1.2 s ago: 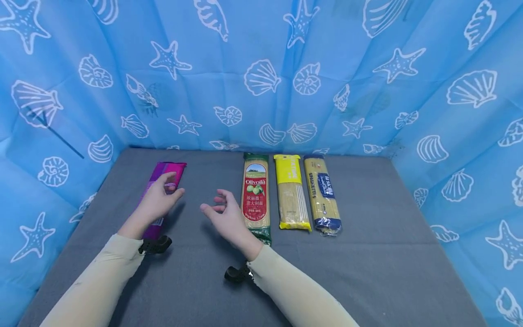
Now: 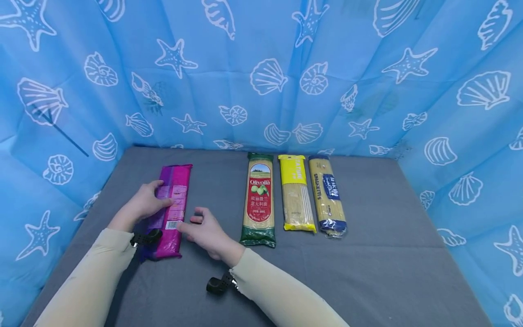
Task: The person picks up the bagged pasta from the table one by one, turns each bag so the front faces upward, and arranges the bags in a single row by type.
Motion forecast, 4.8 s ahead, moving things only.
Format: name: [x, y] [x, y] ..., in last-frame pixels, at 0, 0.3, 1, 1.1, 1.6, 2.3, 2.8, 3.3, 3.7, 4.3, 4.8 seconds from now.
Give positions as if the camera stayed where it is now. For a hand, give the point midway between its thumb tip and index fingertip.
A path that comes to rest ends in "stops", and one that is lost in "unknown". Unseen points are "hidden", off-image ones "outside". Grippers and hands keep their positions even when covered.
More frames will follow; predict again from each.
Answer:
purple and pink spaghetti bag: [168, 212] [175, 214] [188, 215] [190, 212] [203, 208] [213, 201] [220, 190] [217, 177] [215, 183] [211, 186] [214, 193]
left hand: [172, 190] [180, 192] [188, 188] [189, 185] [202, 182] [208, 180] [214, 172] [214, 163] [209, 172] [205, 172] [204, 168]
right hand: [191, 216] [190, 218] [191, 215] [194, 212] [211, 208] [223, 203] [229, 194] [231, 192] [227, 204] [228, 207] [237, 202]

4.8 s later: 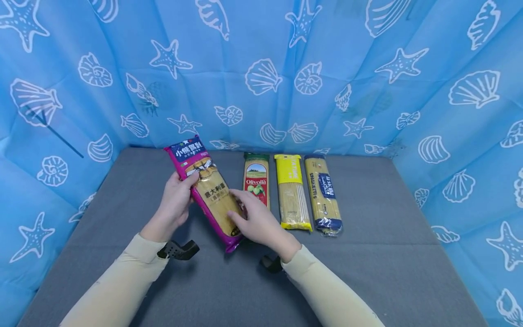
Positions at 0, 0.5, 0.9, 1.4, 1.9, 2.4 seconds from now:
purple and pink spaghetti bag: [209, 193] [212, 200] [212, 205] [217, 200] [215, 194] [214, 194]
left hand: [200, 169] [206, 170] [208, 182] [214, 195] stops

